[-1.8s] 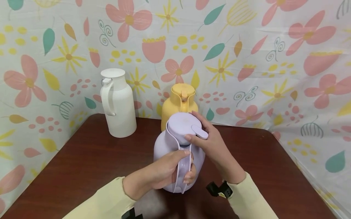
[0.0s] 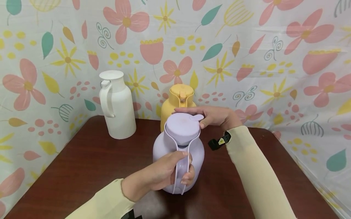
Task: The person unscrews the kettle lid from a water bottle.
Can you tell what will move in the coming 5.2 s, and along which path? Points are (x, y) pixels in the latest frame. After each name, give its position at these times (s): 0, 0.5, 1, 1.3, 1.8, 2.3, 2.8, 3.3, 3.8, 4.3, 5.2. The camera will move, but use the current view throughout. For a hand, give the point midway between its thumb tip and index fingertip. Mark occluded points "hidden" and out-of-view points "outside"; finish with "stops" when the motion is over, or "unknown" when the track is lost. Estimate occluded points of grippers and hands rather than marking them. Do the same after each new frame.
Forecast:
right hand: (193, 118) (203, 110) (197, 126) (194, 124) (191, 121) (192, 121) (199, 122) (196, 125) (191, 124) (190, 124) (197, 122)

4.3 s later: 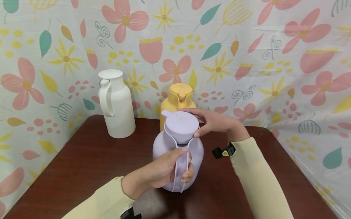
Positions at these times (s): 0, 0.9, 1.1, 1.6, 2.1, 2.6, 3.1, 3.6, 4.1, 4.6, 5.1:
right hand: (190, 123) (196, 121) (196, 127) (193, 122) (190, 121) (190, 121) (193, 117) (196, 122) (193, 123) stops

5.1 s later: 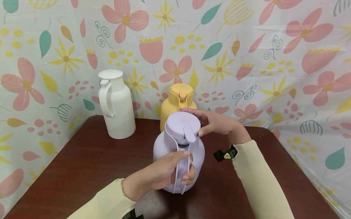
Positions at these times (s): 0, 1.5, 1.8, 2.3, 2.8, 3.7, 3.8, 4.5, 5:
right hand: (193, 122) (191, 122) (193, 121) (194, 121) (195, 119) (193, 123) (193, 123) (193, 120) (206, 112)

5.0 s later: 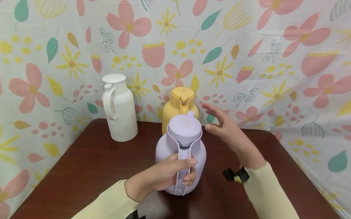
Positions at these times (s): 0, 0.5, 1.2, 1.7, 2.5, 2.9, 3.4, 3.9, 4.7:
purple kettle lid: (185, 128) (184, 128) (185, 128) (184, 128) (185, 123) (185, 121) (189, 115) (190, 112) (202, 108)
right hand: (206, 114) (201, 128) (195, 126) (195, 125) (196, 118) (196, 116) (200, 111) (201, 106) (214, 103)

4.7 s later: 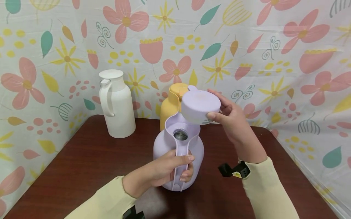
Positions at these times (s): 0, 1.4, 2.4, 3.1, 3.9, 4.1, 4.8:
purple kettle lid: (200, 106) (230, 132) (230, 152) (232, 168) (228, 177) (224, 177) (218, 175)
right hand: (212, 101) (242, 127) (240, 147) (236, 161) (228, 172) (224, 172) (222, 174)

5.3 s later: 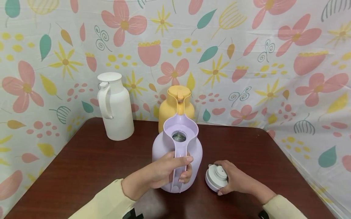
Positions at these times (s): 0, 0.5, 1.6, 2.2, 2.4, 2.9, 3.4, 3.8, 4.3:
purple kettle: (178, 153) (178, 154) (178, 154) (180, 154) (181, 154) (190, 153) (204, 150) (212, 145) (219, 139)
purple kettle lid: (217, 178) (218, 177) (220, 178) (222, 176) (225, 174) (229, 172) (239, 168) (243, 165) (246, 161)
left hand: (194, 166) (195, 166) (192, 179) (194, 182) (196, 182) (206, 181) (220, 175) (229, 167) (236, 158)
right hand: (221, 178) (222, 177) (226, 177) (230, 176) (232, 175) (237, 172) (247, 169) (251, 166) (255, 162)

